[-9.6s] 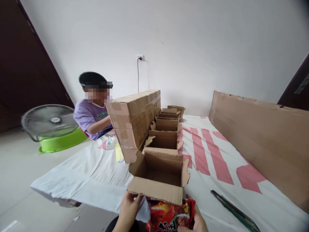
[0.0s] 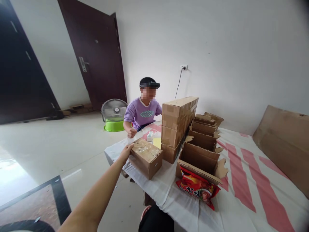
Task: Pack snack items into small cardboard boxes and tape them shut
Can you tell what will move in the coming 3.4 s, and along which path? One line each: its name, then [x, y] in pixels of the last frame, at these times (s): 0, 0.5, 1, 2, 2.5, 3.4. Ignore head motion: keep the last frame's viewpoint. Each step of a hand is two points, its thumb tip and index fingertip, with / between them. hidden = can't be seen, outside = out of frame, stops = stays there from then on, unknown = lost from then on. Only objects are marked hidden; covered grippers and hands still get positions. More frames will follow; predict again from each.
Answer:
small cardboard box with clear tape: hidden hidden [188, 213] [218, 222] [214, 221] [215, 221]
green and black utility knife: hidden outside outside outside [215, 202] [218, 206]

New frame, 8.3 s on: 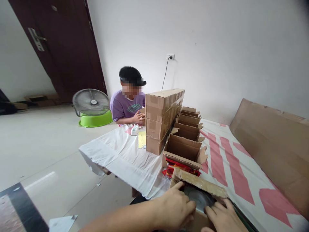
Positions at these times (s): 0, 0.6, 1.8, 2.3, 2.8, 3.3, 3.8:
small cardboard box with clear tape: [198, 200] [198, 207] [195, 197] [198, 200] [200, 204] [201, 204] [197, 205]
teal and pink wet wipes pack: [198, 198] [198, 198] [198, 198] [196, 198] [193, 200] [191, 197] hidden
left hand: [192, 222]/[189, 212] [176, 191]/[173, 196] [182, 212]/[182, 181] [179, 214]/[182, 186] [181, 222]/[181, 194] [184, 229]/[178, 205] [181, 222]/[173, 203]
right hand: [203, 224]/[208, 220] [226, 203]/[214, 190] [211, 219]/[211, 182] [207, 201]/[202, 188] [208, 215]/[201, 194] [211, 218]/[195, 190] unknown

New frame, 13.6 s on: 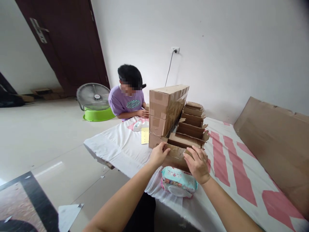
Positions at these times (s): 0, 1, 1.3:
right hand: [187, 157]/[183, 156] [184, 223]/[181, 217] [180, 218]/[178, 215]

